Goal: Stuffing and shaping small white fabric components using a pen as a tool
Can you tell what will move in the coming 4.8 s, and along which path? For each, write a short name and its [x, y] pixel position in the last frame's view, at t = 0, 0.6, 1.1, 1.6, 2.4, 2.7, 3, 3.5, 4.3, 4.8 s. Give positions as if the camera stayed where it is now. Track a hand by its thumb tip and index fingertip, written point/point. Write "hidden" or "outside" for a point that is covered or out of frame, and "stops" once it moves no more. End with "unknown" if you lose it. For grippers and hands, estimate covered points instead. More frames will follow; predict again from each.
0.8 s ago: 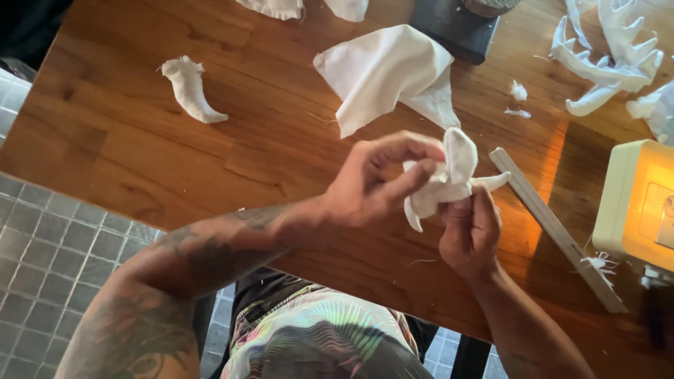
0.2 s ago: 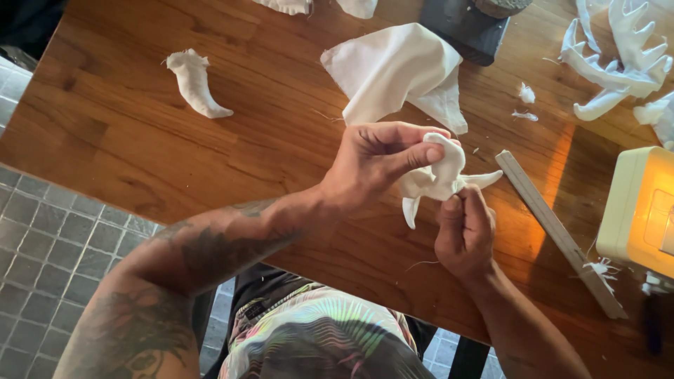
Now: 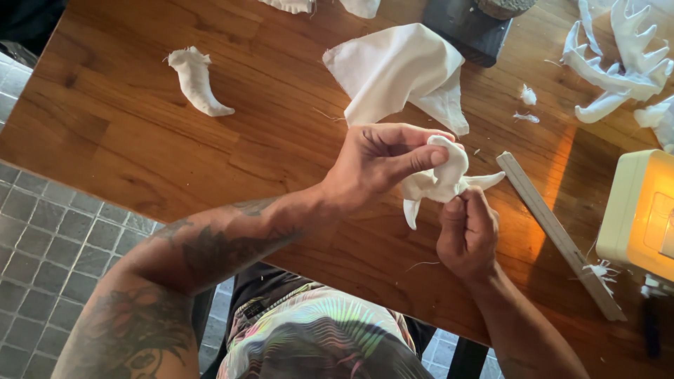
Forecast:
white stuffed fabric piece with several prongs: [444, 178] [456, 179] [455, 181] [438, 191] [443, 191] [447, 188] [449, 188] [437, 194] [440, 192] [436, 197]
left hand: [451, 156]/[450, 140] [454, 156]/[457, 145] [456, 171]/[460, 161] [454, 177]/[451, 163] [455, 179]/[452, 171] [454, 165]/[459, 157] [456, 174]/[464, 167] [457, 180]/[460, 164] [448, 164]/[451, 150] [447, 185]/[450, 165]
right hand: [459, 199]/[449, 211] [467, 194]/[461, 204] [474, 196]/[467, 204] [457, 205]/[441, 233] [453, 201]/[445, 216] [464, 204]/[455, 211] [470, 202]/[462, 209] [448, 206]/[433, 225] [448, 206]/[441, 219] [443, 208]/[422, 220]

